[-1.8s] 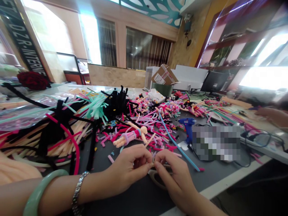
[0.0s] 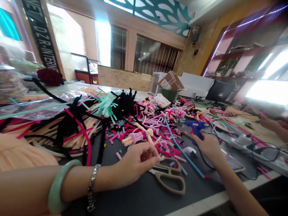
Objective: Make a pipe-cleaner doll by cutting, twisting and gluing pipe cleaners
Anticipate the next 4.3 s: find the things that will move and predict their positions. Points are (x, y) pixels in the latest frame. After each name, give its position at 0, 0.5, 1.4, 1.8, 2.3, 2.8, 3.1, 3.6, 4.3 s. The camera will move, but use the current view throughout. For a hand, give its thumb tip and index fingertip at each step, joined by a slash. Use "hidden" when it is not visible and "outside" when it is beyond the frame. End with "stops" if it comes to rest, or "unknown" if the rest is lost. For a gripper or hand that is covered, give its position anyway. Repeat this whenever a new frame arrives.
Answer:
short peach pipe cleaner piece: (161, 158) (158, 157) (151, 148) (151, 148) (151, 148) (150, 148) (150, 148) (151, 148) (155, 145)
blue hot glue gun: (197, 128) (202, 129) (188, 144) (186, 145) (185, 146) (186, 147) (186, 148) (189, 147) (189, 148)
left hand: (162, 159)/(157, 161) (160, 155)/(156, 157) (154, 143)/(150, 147) (155, 143)/(150, 147) (154, 144)/(150, 148) (153, 144)/(149, 148) (153, 144)/(150, 147) (154, 144)/(150, 148) (153, 146)/(151, 150)
right hand: (193, 134)/(197, 140) (199, 137)/(199, 142) (191, 160)/(192, 163) (189, 160)/(189, 163) (189, 161)/(189, 162) (189, 162)/(189, 162) (189, 162)/(188, 162) (192, 162)/(193, 159) (192, 164)/(192, 159)

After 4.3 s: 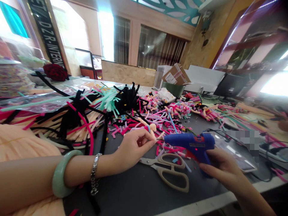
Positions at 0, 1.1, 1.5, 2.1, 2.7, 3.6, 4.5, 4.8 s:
blue hot glue gun: (195, 145) (201, 146) (198, 146) (198, 148) (198, 151) (198, 149) (209, 121) (202, 120)
right hand: (197, 162)/(197, 156) (200, 163)/(201, 157) (199, 164)/(195, 157) (199, 164)/(193, 157) (202, 166)/(197, 160) (201, 164)/(193, 156) (206, 130)/(208, 137) (198, 128)/(201, 127)

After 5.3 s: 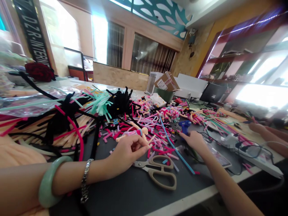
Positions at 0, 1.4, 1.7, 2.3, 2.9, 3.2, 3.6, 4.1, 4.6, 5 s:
short peach pipe cleaner piece: (150, 146) (155, 157) (155, 158) (154, 158) (152, 158) (152, 158) (152, 158) (152, 159) (153, 159) (154, 158)
left hand: (149, 147)/(145, 151) (154, 157)/(150, 160) (154, 158)/(148, 162) (153, 158)/(149, 162) (153, 158)/(147, 162) (153, 159)/(148, 163) (153, 159)/(148, 163) (152, 160)/(147, 162) (152, 157)/(148, 161) (155, 158)/(149, 161)
right hand: (181, 134)/(185, 136) (159, 158)/(158, 160) (159, 159)/(158, 162) (158, 160)/(155, 162) (157, 160)/(154, 162) (156, 161)/(153, 162) (156, 161)/(153, 162) (156, 159)/(155, 160) (156, 160)/(156, 164) (158, 159)/(157, 162)

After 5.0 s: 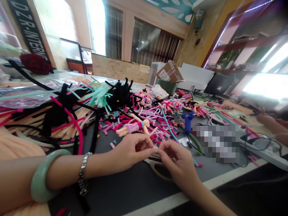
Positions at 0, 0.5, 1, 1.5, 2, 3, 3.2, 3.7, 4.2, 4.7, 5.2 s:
short peach pipe cleaner piece: (156, 150) (156, 151) (155, 152) (154, 152) (154, 153) (153, 156) (154, 156) (156, 154) stops
left hand: (157, 150)/(151, 153) (156, 150)/(150, 154) (156, 151)/(149, 155) (154, 153)/(148, 157) (151, 153)/(147, 157) (150, 156)/(147, 159) (151, 156)/(147, 160) (156, 155)/(151, 158) (155, 157)/(151, 157) (154, 155)/(150, 158) (153, 155)/(148, 159)
right hand: (160, 151)/(159, 154) (159, 152)/(159, 158) (158, 153)/(157, 158) (157, 153)/(156, 157) (157, 153)/(156, 157) (159, 154)/(154, 158) (159, 156)/(155, 160) (160, 154)/(160, 159) stops

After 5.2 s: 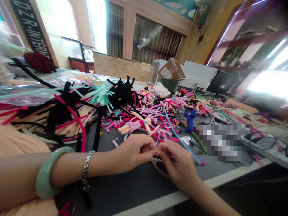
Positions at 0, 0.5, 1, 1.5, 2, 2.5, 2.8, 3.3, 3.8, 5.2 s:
left hand: (155, 152)/(150, 156) (155, 152)/(148, 157) (154, 143)/(148, 155) (157, 152)/(154, 152) (153, 151)/(151, 154) (153, 151)/(151, 154) (153, 151)/(150, 155) (158, 150)/(154, 151) (155, 150)/(153, 154) (151, 152)/(151, 155)

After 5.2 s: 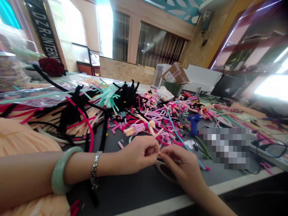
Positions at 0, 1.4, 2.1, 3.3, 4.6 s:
short peach pipe cleaner piece: (159, 154) (158, 152) (159, 146) (154, 138) (154, 133)
beige-handled scissors: (162, 166) (163, 161) (176, 142) (167, 149) (177, 149)
left hand: (156, 155)/(156, 157) (154, 153)/(153, 156) (158, 148)/(155, 152) (156, 138)/(154, 141) (156, 134)/(153, 138)
right hand: (162, 154)/(161, 158) (168, 164)/(161, 158) (173, 150)/(176, 145) (162, 165)/(166, 145) (165, 153)/(174, 156)

